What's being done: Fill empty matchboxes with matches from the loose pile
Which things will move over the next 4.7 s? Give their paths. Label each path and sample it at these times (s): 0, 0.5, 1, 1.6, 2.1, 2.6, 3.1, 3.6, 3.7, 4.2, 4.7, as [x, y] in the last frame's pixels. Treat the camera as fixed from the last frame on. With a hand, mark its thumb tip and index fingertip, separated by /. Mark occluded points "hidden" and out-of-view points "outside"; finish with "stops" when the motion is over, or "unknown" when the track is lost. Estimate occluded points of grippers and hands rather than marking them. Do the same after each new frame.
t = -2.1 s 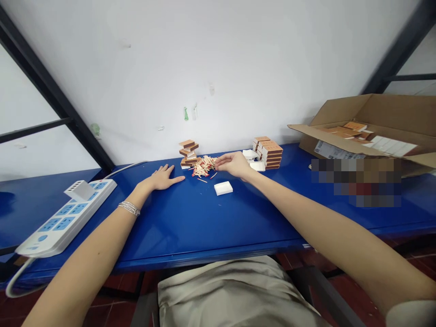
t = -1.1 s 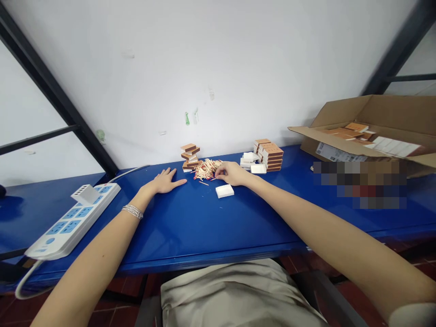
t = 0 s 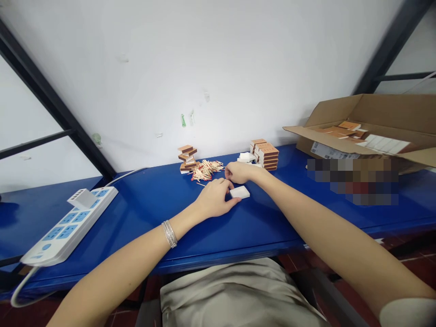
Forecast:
white matchbox tray: [240, 193] [252, 197] stops
red-tipped match: hidden [219, 181] [202, 189] [209, 188] [211, 205] stops
red-tipped match: hidden hidden hidden hidden [208, 192] [209, 204] stops
red-tipped match: hidden [202, 184] [202, 184] [202, 185] [202, 186] [206, 186] [211, 202] stops
left hand: [240, 199]/[234, 193] [197, 184]/[197, 182] [194, 185]/[197, 186] [194, 186]/[196, 187] [195, 187]/[196, 187] [200, 190]/[201, 191] [196, 180]/[196, 178] [196, 179]/[196, 180] [196, 180]/[196, 180] [196, 181]/[196, 182] [201, 185]/[202, 184]
right hand: [231, 182]/[228, 182] [226, 182]/[225, 185] [208, 190]/[210, 194] [217, 189]/[216, 191] [213, 193]/[212, 194] [212, 189]/[208, 184] [212, 193]/[210, 191] [213, 188]/[213, 187] [214, 187]/[214, 186] [214, 186]/[215, 185] [210, 183]/[208, 183]

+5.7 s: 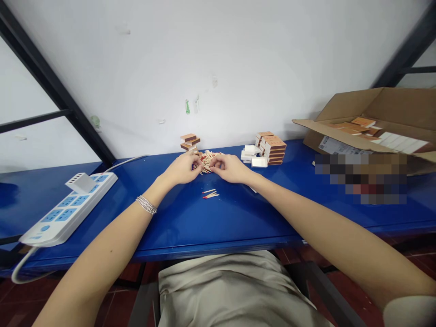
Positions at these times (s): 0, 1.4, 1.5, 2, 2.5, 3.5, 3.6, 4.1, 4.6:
left hand: [202, 166]/[201, 169] [200, 171]/[201, 172] [200, 169]/[201, 171] [209, 171]/[210, 172] [210, 174]/[210, 174] [198, 174]/[200, 171] [198, 174]/[200, 171] [198, 171]/[199, 171] [209, 174]/[211, 167]
right hand: [212, 169]/[211, 169] [212, 174]/[212, 174] [213, 173]/[212, 175] [218, 170]/[213, 169] [216, 170]/[214, 172] [210, 176]/[209, 174] [209, 180]/[208, 178] [212, 185]/[209, 187] [213, 171]/[213, 175]

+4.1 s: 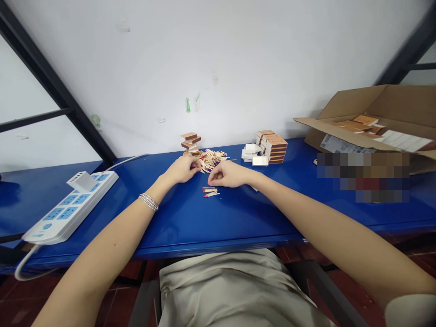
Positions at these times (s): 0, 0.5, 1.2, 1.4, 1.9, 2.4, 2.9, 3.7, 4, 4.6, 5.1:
left hand: [199, 169]/[200, 170] [210, 173]/[211, 166] [205, 171]/[206, 172] [205, 170]/[206, 171] [211, 161]/[210, 160] [213, 164]/[211, 157] [208, 171]/[207, 163] [201, 169]/[202, 169] [201, 171]/[201, 173] [208, 172]/[207, 167] [201, 174]/[201, 174]
right hand: [213, 184]/[210, 186] [214, 170]/[214, 173] [218, 179]/[215, 180] [218, 176]/[215, 177] [207, 165]/[209, 166] [210, 158]/[213, 159] [210, 184]/[208, 183] [210, 178]/[213, 177] [212, 180]/[214, 180] [215, 172]/[215, 173] [214, 181]/[213, 180]

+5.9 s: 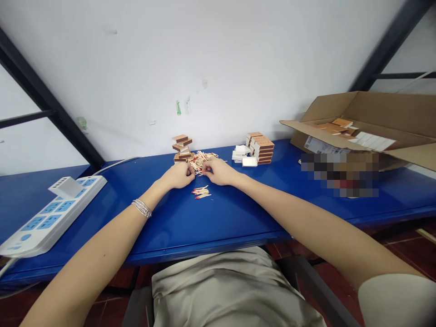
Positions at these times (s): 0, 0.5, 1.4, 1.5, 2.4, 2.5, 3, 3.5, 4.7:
left hand: [193, 176]/[192, 179] [194, 174]/[192, 177] [198, 174]/[197, 171] [197, 174]/[199, 171] [204, 163]/[202, 168] [205, 165]/[203, 169] [198, 183]/[196, 176] [195, 176]/[196, 171] [202, 173]/[203, 172]
right hand: [207, 173]/[204, 174] [202, 178]/[199, 178] [204, 169]/[203, 170] [202, 176]/[201, 177] [198, 165]/[201, 165] [198, 164]/[203, 165] [204, 168]/[203, 168] [200, 183]/[199, 184] [202, 167]/[204, 166]

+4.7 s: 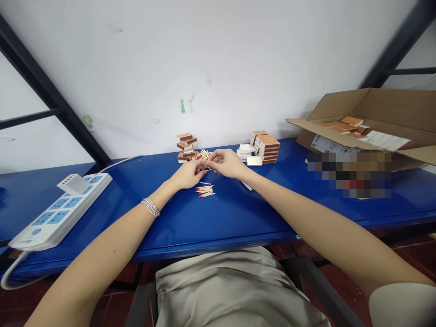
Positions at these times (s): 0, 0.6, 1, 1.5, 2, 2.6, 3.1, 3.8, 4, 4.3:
left hand: [206, 172]/[207, 171] [204, 166]/[203, 169] [207, 160]/[205, 163] [191, 169]/[194, 168] [194, 171]/[196, 171] [195, 167]/[195, 168] [203, 173]/[203, 170] [208, 162]/[205, 165] [209, 162]/[206, 164] [203, 165]/[199, 165]
right hand: [206, 165]/[208, 165] [211, 173]/[212, 173] [205, 161]/[209, 161] [205, 180]/[203, 180] [208, 176]/[205, 176] [208, 172]/[206, 172] [212, 166]/[211, 168] [204, 165]/[203, 165] stops

